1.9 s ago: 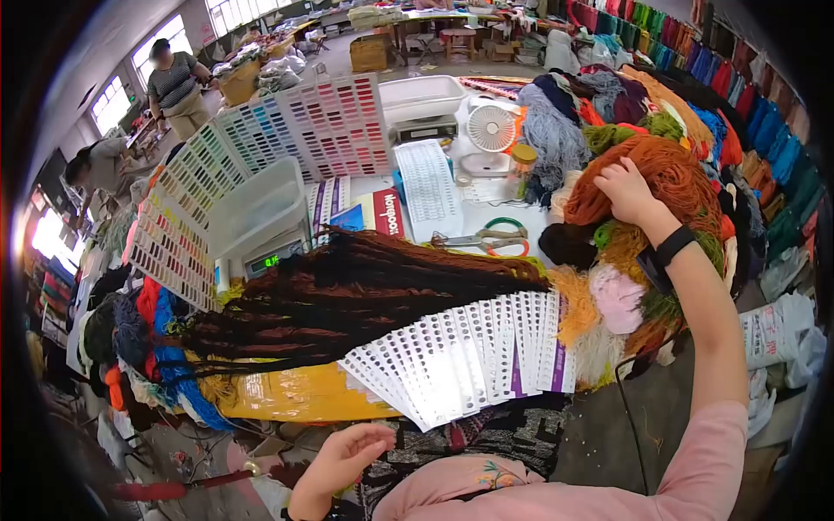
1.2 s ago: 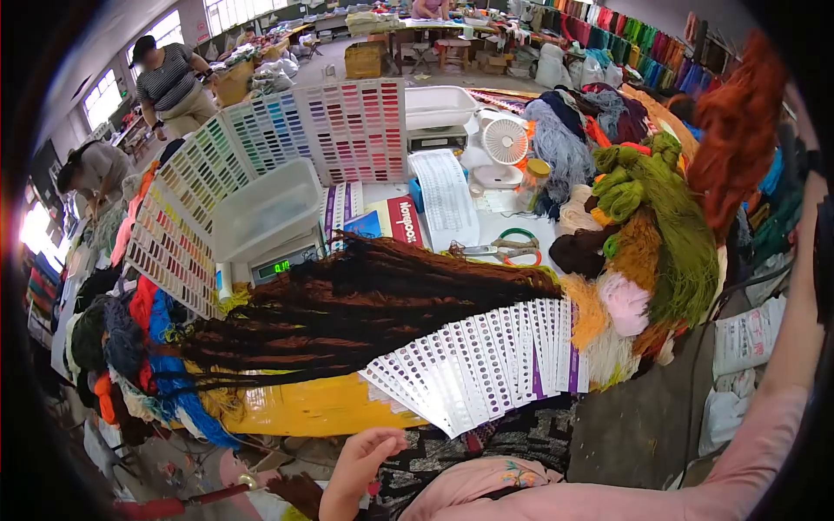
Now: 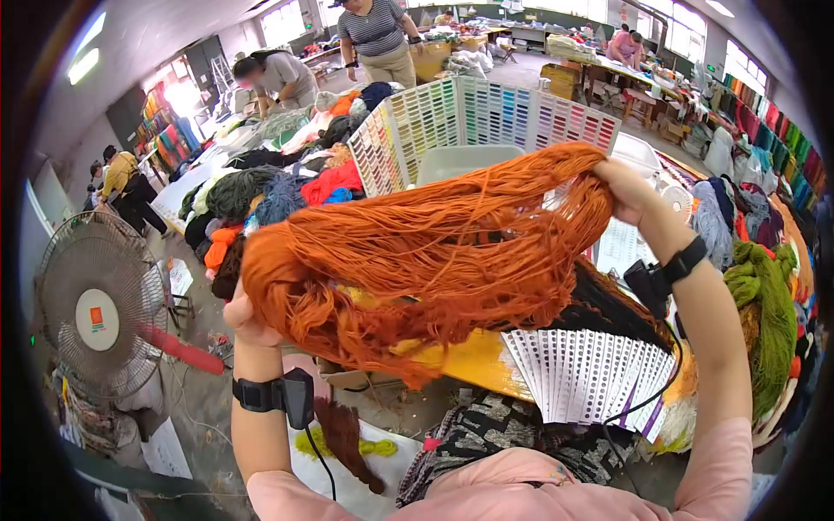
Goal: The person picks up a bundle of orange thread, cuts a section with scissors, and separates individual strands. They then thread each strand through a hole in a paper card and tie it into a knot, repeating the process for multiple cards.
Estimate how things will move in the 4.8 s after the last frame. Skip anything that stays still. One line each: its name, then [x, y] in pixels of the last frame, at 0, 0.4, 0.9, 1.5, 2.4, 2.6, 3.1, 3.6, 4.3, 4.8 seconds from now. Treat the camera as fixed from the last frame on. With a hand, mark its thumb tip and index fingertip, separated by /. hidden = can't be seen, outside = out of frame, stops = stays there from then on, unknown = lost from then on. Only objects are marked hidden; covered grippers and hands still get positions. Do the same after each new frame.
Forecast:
orange thread bundle: [424, 254] [411, 254] [403, 268] [433, 289] [305, 289] [299, 249] [371, 323] [423, 334] [420, 354] [444, 374]
left hand: [241, 299]/[277, 238] [206, 250]/[263, 201] [234, 247]/[335, 202] [247, 264]/[344, 211] [188, 352]/[209, 279] [193, 368]/[206, 291] [317, 394]/[317, 380] [325, 381]/[303, 359] [306, 359]/[340, 304] [360, 306]/[374, 272]
right hand: [584, 161]/[572, 160] [544, 218]/[530, 216] [502, 295]/[500, 276] [512, 307]/[510, 307] [444, 175]/[438, 167] [413, 270]/[411, 267] [342, 311]/[315, 285] [446, 284]/[424, 237] [468, 369]/[457, 345] [660, 307]/[657, 307]

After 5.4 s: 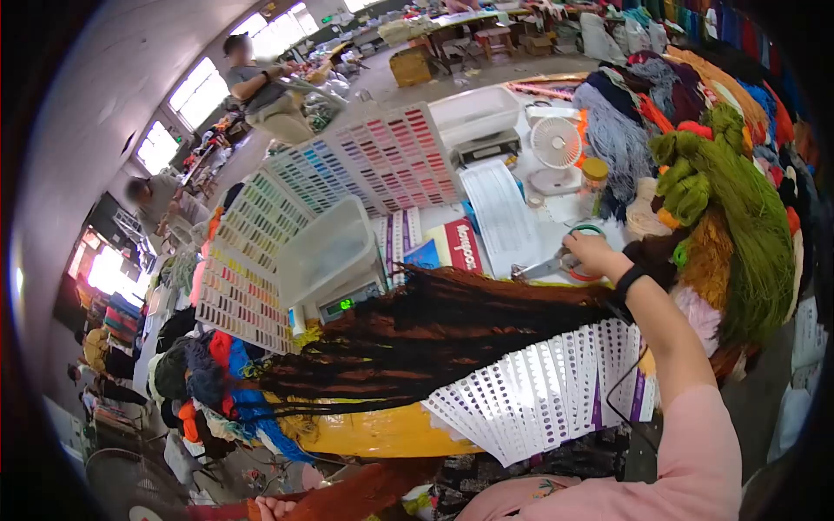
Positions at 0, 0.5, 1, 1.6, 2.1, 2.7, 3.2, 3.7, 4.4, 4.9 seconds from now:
orange thread bundle: [358, 494] [332, 509] [307, 467] [314, 485] [348, 480] [355, 476] [352, 470] [338, 478] [364, 474] [373, 475]
scissors with orange and green handles: [560, 263] [611, 210] [420, 482] [385, 501] [416, 495] [412, 491] [417, 482] [390, 495] [411, 487] [426, 485]
left hand: [256, 501]/[263, 496] [248, 506]/[247, 487] [270, 433]/[244, 411] [284, 477]/[291, 462] [325, 470]/[345, 478] [334, 463]/[355, 451] [321, 457]/[333, 438] [314, 471]/[317, 455] [346, 464]/[361, 466] [358, 464]/[369, 470]
right hand: [578, 265]/[571, 247] [626, 218]/[607, 181] [427, 486]/[410, 489] [370, 503]/[386, 514] [401, 500]/[418, 509] [399, 494]/[418, 508] [408, 477]/[413, 498] [381, 476]/[375, 509] [397, 488]/[412, 499] [409, 480]/[419, 500]

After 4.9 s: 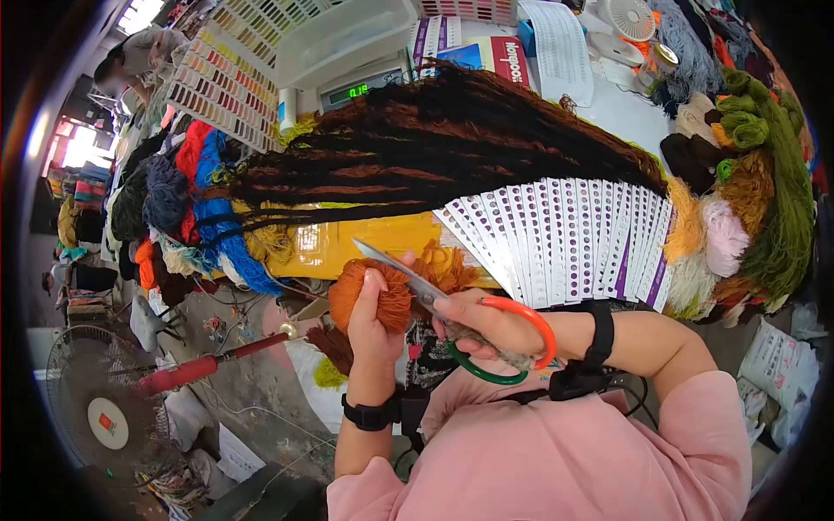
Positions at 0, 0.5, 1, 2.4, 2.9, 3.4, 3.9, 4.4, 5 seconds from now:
orange thread bundle: [382, 293] [425, 306] [477, 312] [304, 360] [263, 367] [292, 352] [343, 341] [484, 337] [485, 335]
scissors with orange and green handles: [459, 314] [522, 244] [521, 301] [626, 232] [393, 344] [417, 351] [492, 234] [501, 320] [540, 319]
left hand: [362, 273]/[378, 284] [465, 315]/[475, 311] [553, 352]/[559, 342] [210, 390]/[197, 337] [203, 366]/[195, 313] [220, 345]/[221, 288] [397, 355]/[421, 315] [567, 406]/[563, 398] [573, 405]/[571, 398]
right hand: [445, 300]/[446, 338] [544, 270]/[508, 270] [505, 333]/[512, 303] [616, 322]/[585, 233] [399, 384]/[403, 352] [426, 395]/[415, 355] [525, 253]/[474, 264] [493, 325]/[527, 333] [523, 314]/[552, 334]

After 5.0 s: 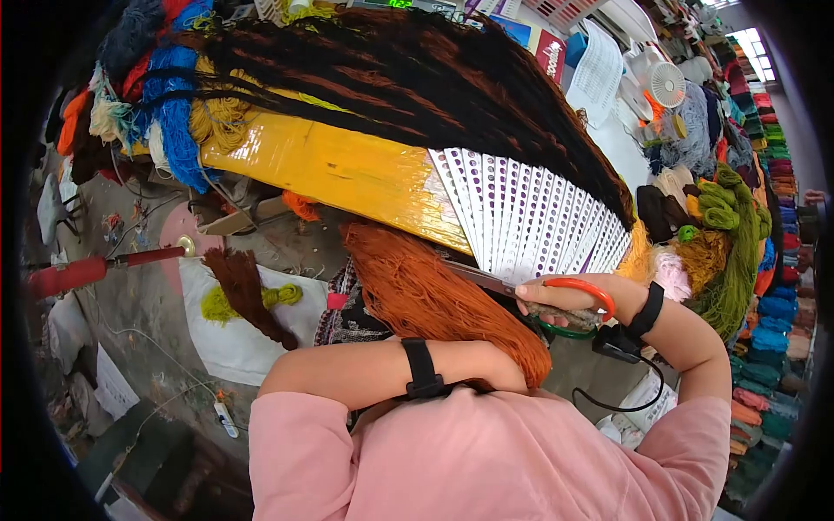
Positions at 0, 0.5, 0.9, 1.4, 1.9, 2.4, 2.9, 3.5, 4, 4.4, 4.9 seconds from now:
orange thread bundle: [440, 302] [444, 306] [454, 299] [440, 303] [436, 298] [434, 303] [473, 317] [285, 242] [382, 218] [424, 203] [431, 208]
scissors with orange and green handles: [532, 298] [512, 284] [478, 246] [435, 258] [411, 256] [346, 241] [413, 200] [623, 165] [607, 169] [618, 158] [608, 159]
left hand: [528, 393]/[522, 386] [526, 400]/[520, 394] [546, 408]/[542, 401] [553, 415]/[554, 406] [554, 417]/[557, 407] [552, 418]/[556, 407] [532, 393]/[537, 377] [58, 234]/[136, 122] [284, 164]/[316, 167] [403, 137]/[411, 150] [411, 142]/[427, 160]
right hand: [521, 287]/[534, 316] [498, 271]/[509, 302] [465, 232]/[469, 271] [402, 257]/[445, 284] [370, 253]/[419, 283] [312, 255]/[339, 258] [420, 233]/[411, 185] [638, 180]/[636, 163] [622, 175]/[616, 161] [634, 171]/[632, 152] [625, 169]/[621, 151]

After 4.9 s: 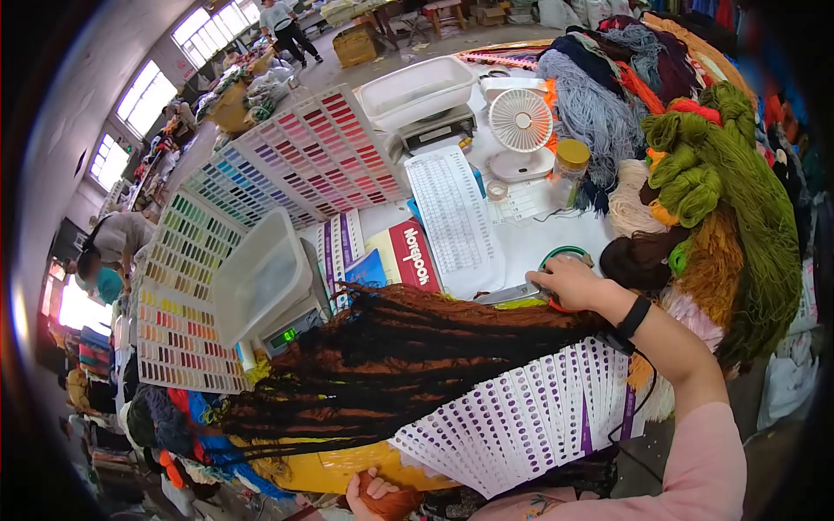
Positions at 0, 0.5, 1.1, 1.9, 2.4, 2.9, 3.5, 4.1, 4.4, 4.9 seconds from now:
orange thread bundle: [390, 501] [405, 497] [407, 500] [410, 504] [384, 505] outside outside outside outside hidden
left hand: [354, 473]/[369, 476] [378, 469]/[394, 464] [381, 464]/[397, 459] [375, 472]/[395, 467] [328, 493]/[353, 452] outside/[288, 473] outside/[257, 517] outside unknown
right hand: [556, 291]/[536, 279] outside/[528, 502] outside [415, 503]/[421, 484] outside/[397, 508] [402, 501]/[383, 491] outside outside outside outside

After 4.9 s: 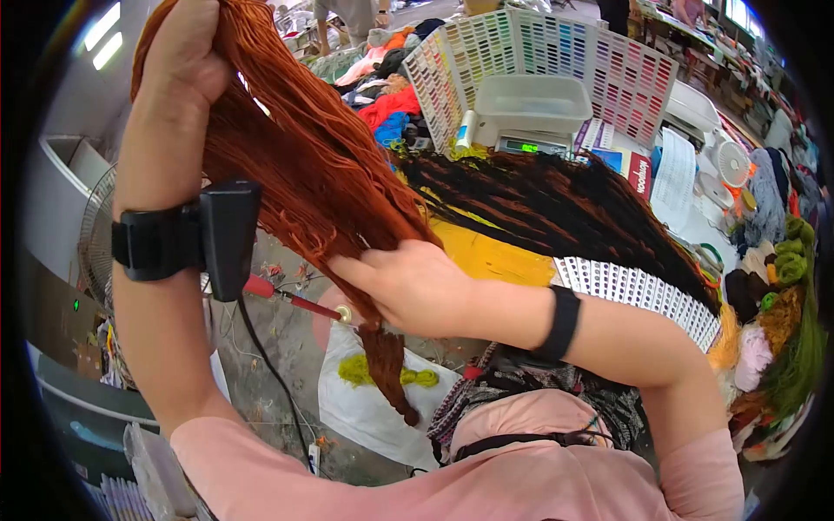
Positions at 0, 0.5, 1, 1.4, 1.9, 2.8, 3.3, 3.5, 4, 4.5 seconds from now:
orange thread bundle: [306, 156] [352, 143] [307, 146] [461, 242] [517, 261] hidden hidden [550, 280] [596, 303] [608, 302]
left hand: outside outside outside [469, 206]/[494, 184] [519, 254]/[526, 264] unknown
right hand: [380, 296]/[358, 275] [377, 262]/[368, 244] [493, 297]/[482, 269] [460, 296]/[452, 265] [580, 329]/[573, 323] unknown

